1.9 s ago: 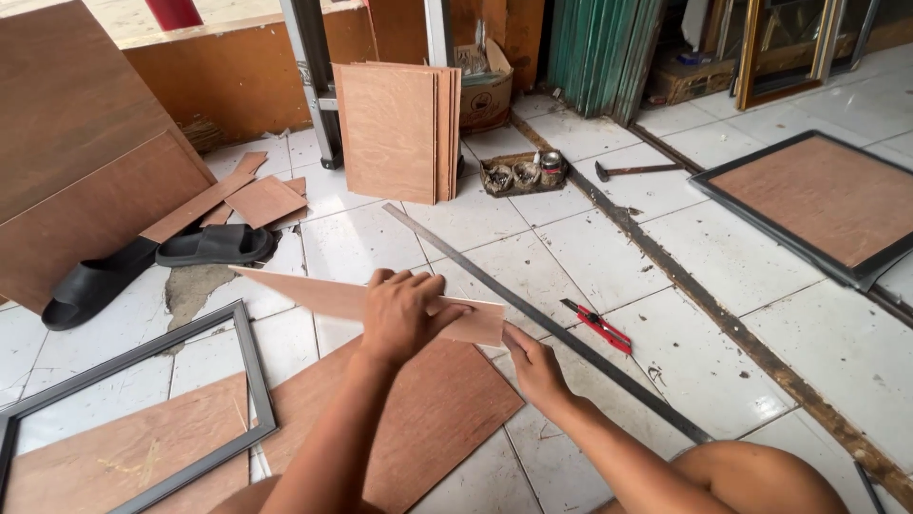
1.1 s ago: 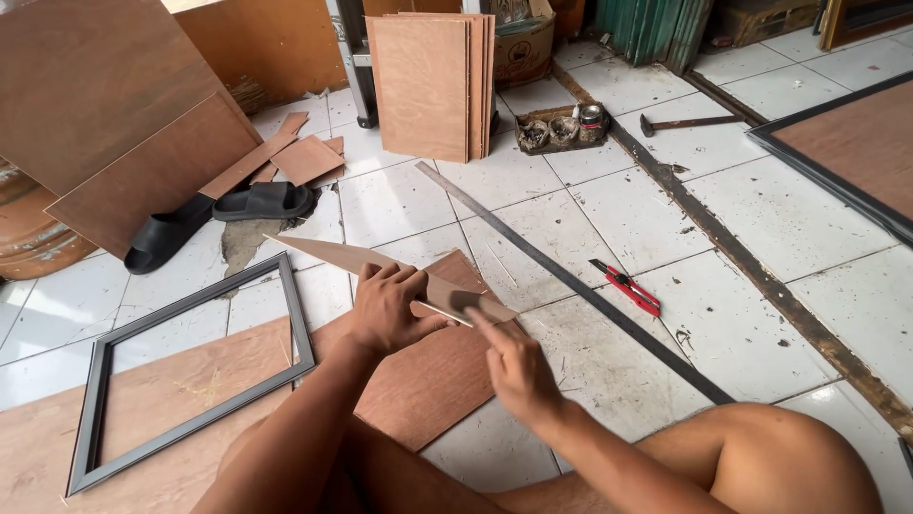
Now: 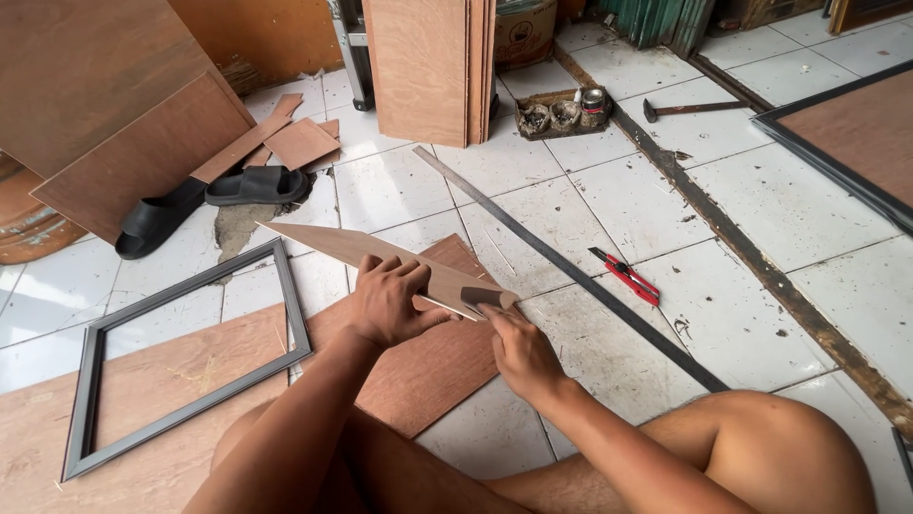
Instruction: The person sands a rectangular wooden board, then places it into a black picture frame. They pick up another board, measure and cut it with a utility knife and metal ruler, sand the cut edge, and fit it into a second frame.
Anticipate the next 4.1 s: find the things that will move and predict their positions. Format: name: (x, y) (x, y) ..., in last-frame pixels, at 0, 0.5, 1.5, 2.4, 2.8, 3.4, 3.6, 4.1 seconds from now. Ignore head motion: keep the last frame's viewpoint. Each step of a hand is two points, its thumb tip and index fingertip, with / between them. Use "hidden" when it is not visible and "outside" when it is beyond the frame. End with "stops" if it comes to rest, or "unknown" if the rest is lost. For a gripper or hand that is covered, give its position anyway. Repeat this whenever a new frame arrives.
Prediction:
rectangular plywood board: (385, 263) (386, 265) (386, 264) (354, 286) (375, 318) (385, 321) (401, 317) (392, 323)
small piece of sandpaper: (481, 297) (454, 291) (466, 298) (552, 243) (528, 249) (566, 324) stops
left hand: (462, 317)/(420, 292) (464, 316)/(419, 292) (462, 321)/(417, 294) (442, 242)/(420, 248) (460, 216)/(440, 239) (437, 206)/(411, 237) (449, 218)/(420, 240) (448, 221)/(417, 245)
right hand: (500, 329)/(475, 307) (495, 332)/(467, 303) (498, 328)/(470, 307) (550, 298)/(549, 255) (523, 307)/(527, 252) (551, 282)/(546, 255) (503, 264)/(508, 255) (512, 264)/(512, 277)

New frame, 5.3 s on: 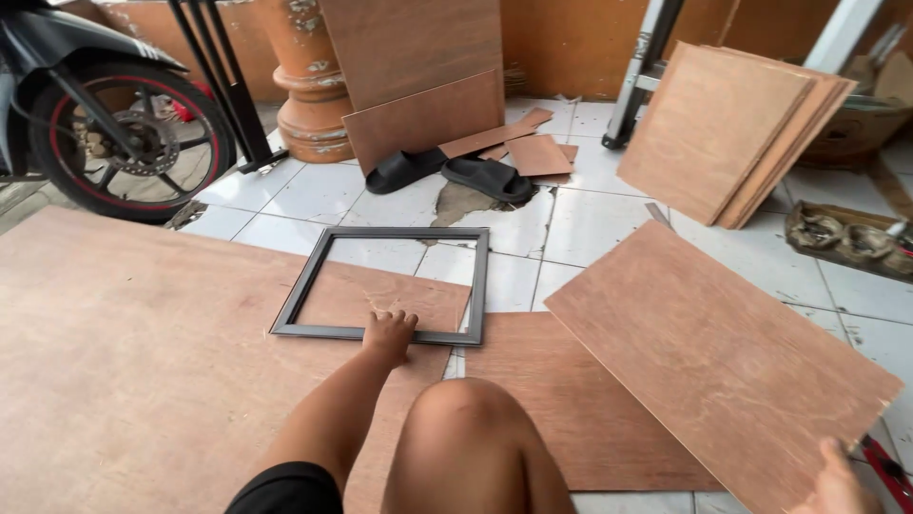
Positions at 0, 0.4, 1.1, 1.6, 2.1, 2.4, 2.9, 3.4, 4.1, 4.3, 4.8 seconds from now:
rectangular plywood board: (720, 357) (735, 346) (749, 300) (784, 336) (782, 348) (775, 344) (791, 385) (800, 382) (795, 390) (794, 388) (779, 383)
black picture frame: (388, 281) (393, 268) (727, 373) (808, 427) (748, 411) (809, 388) (864, 402) (893, 411) (867, 405) (882, 405) (898, 408)
left hand: (401, 339)/(408, 321) (415, 310)/(428, 304) (670, 394)/(688, 394) (732, 441)/(743, 433) (568, 238)/(564, 229) (593, 256)/(594, 308) (656, 298)/(635, 310) (667, 284)/(652, 312) (658, 317)/(650, 311) (656, 312)/(641, 309) (654, 296)/(631, 315)
right hand: (826, 439)/(814, 433) (829, 433)/(802, 425) (887, 433)/(842, 417) outside/(904, 453) outside outside outside outside outside outside outside

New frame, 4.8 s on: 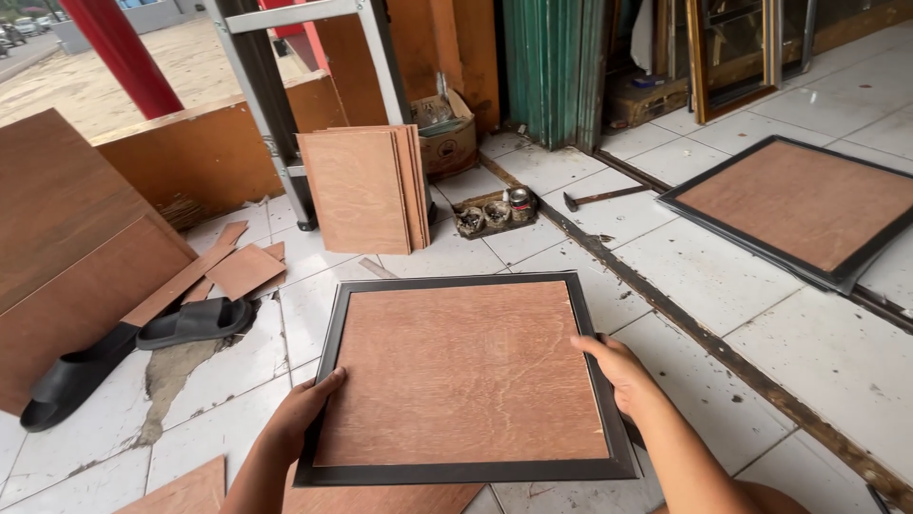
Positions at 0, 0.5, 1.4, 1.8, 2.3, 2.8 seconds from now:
rectangular plywood board: (456, 371) (458, 365) (452, 371) (452, 370) (451, 368) (446, 278)
black picture frame: (459, 373) (459, 366) (452, 372) (452, 370) (451, 368) (448, 282)
left hand: (337, 370)/(338, 394) (339, 357)/(334, 380) (339, 354)/(334, 374) (338, 355)/(335, 368) (336, 352)/(324, 368) (367, 352)/(400, 360)
right hand: (578, 340)/(573, 343) (579, 319)/(580, 323) (582, 314)/(581, 312) (593, 299)/(588, 311) (597, 301)/(587, 308) (604, 301)/(584, 300)

